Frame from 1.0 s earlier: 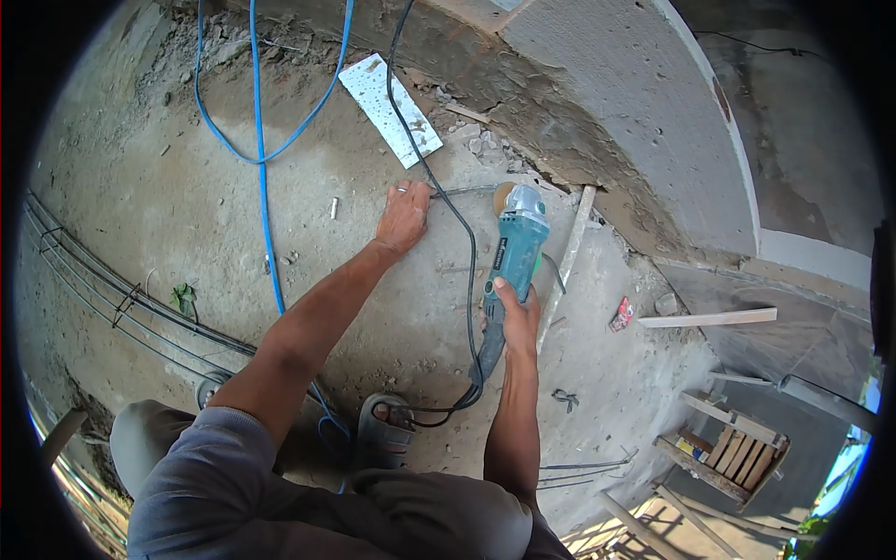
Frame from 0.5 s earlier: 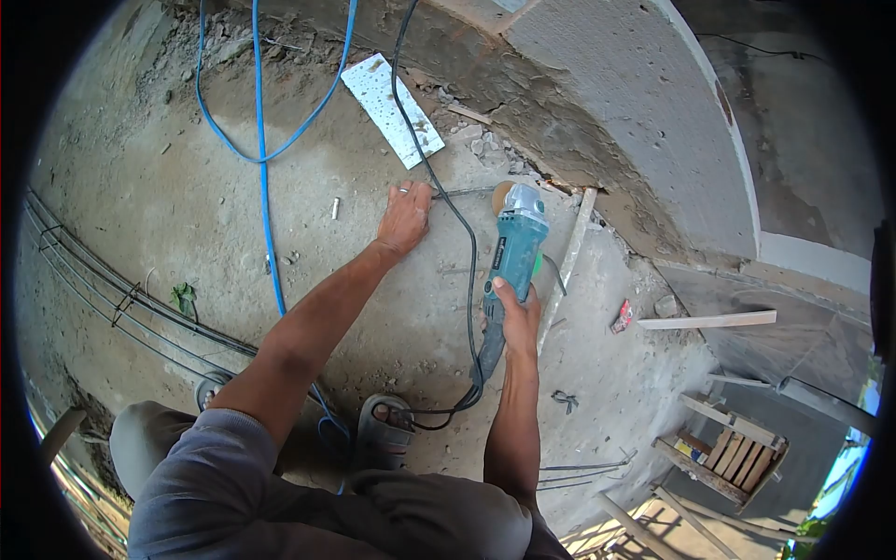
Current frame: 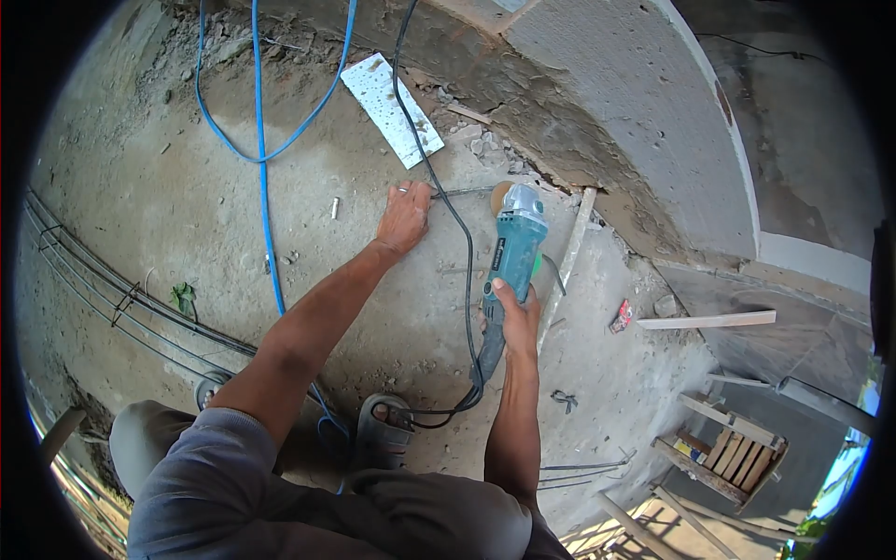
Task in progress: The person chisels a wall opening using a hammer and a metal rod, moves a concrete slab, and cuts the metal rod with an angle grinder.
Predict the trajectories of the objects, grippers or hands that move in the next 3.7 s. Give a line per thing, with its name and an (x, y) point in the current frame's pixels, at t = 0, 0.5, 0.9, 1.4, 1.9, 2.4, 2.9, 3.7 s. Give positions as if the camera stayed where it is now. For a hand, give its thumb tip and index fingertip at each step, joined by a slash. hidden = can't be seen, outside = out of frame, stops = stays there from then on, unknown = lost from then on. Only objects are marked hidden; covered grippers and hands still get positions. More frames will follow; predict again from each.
teal angle grinder: (515, 253) (514, 255) (516, 254) (585, 275) (725, 300) (800, 142) (794, 99) (787, 90)
short metal rod: (459, 192) (458, 192) (459, 192) (461, 201) (449, 25) outside (665, 3) (663, 2)
left hand: (428, 205)/(427, 197) (426, 205)/(426, 197) (427, 205)/(426, 197) (418, 203)/(422, 194) (370, 37)/(377, 26) outside (629, 17)/(619, 12) (631, 17)/(621, 10)
right hand: (498, 280)/(502, 280) (497, 281)/(502, 280) (499, 281)/(504, 278) (546, 305)/(561, 297) (681, 339)/(686, 318) (797, 181)/(770, 185) (797, 134)/(772, 141) (793, 121)/(767, 135)

